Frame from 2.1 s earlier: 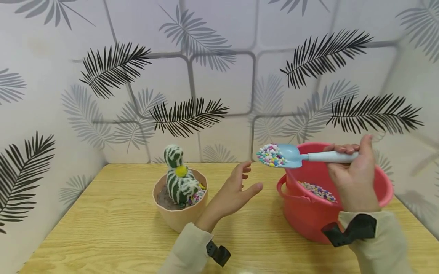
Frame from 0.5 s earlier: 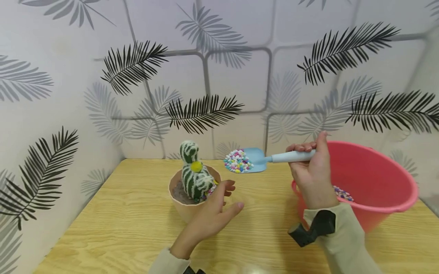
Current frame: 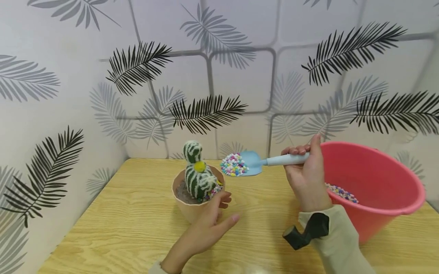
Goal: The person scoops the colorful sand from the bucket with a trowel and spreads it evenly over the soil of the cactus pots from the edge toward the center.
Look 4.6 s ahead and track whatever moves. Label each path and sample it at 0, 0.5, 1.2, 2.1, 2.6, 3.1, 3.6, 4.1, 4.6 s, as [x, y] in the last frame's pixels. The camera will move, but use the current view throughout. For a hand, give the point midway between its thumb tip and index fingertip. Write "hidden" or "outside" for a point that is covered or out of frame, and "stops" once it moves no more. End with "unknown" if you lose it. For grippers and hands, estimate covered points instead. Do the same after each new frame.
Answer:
light blue trowel: [264, 162] [260, 164] [255, 172] [253, 180] [254, 180] [252, 180] [252, 180] [252, 178] [249, 175]
left hand: [235, 198] [211, 203] [181, 181] [192, 181] [194, 182] [194, 179] [196, 184] stops
right hand: [307, 141] [302, 143] [296, 151] [291, 159] [291, 159] [289, 159] [289, 158] [286, 155] [280, 148]

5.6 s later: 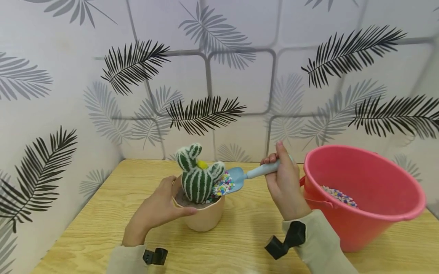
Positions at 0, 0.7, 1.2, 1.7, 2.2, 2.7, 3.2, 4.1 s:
light blue trowel: [246, 176] [247, 176] [248, 173] [249, 171] [246, 171] [252, 166] [243, 170] [242, 171]
right hand: [275, 146] [275, 143] [275, 141] [273, 138] [267, 140] [273, 136] [262, 141] [263, 142]

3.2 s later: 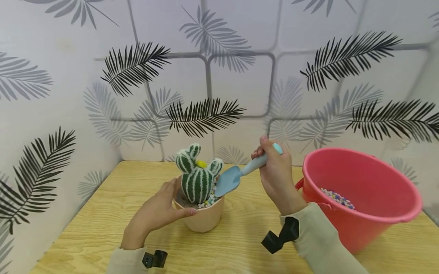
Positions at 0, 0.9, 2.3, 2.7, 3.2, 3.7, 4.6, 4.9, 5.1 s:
light blue trowel: [242, 172] [241, 173] [259, 167] [277, 164] [296, 163] [321, 161] [361, 157] [371, 163] [374, 167]
left hand: [191, 187] [193, 190] [188, 190] [186, 197] [199, 200] [221, 194] [253, 177] [260, 171] [265, 171]
right hand: [261, 143] [263, 144] [284, 139] [303, 134] [325, 131] [354, 128] [407, 125] [412, 131] [409, 135]

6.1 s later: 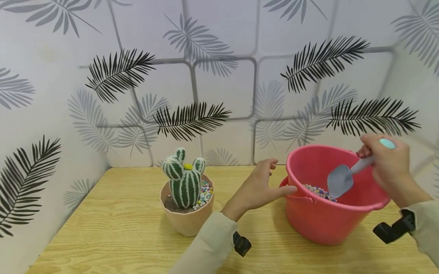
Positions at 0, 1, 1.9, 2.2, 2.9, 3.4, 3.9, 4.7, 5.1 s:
light blue trowel: [352, 171] [346, 191] [329, 193] [328, 190] [330, 176] [334, 174] [338, 171] [341, 168] [344, 165]
left hand: [283, 172] [297, 173] [301, 174] [300, 174] stops
right hand: [350, 140] [322, 166] [314, 167] [329, 155] [364, 147] [375, 150] [382, 152] [388, 154] [394, 155]

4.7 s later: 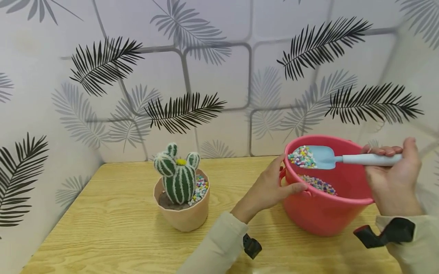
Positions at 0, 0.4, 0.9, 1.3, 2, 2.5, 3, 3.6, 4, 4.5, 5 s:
light blue trowel: [339, 159] [342, 156] [343, 153] [336, 152] [322, 151] [305, 149] [290, 150] [279, 151] [270, 153] [261, 154] [249, 158]
left hand: [294, 166] [294, 165] [294, 166] [280, 163] [262, 158] [248, 158] [238, 161] [230, 168] [223, 173] [207, 179] [192, 183]
right hand: [388, 144] [395, 145] [398, 146] [389, 146] [376, 141] [355, 137] [336, 135] [324, 133] [313, 134] [302, 133] [291, 136]

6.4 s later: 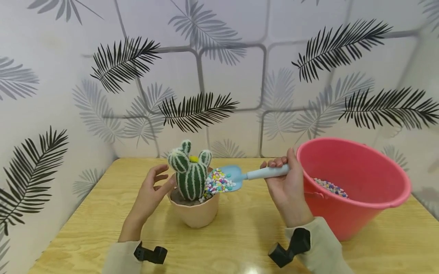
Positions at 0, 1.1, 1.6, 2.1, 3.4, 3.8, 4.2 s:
left hand: [177, 169] [194, 184] [192, 182] [189, 181] [185, 184] [185, 183] [189, 184]
right hand: [284, 152] [278, 153] [276, 151] [274, 152] [269, 153] stops

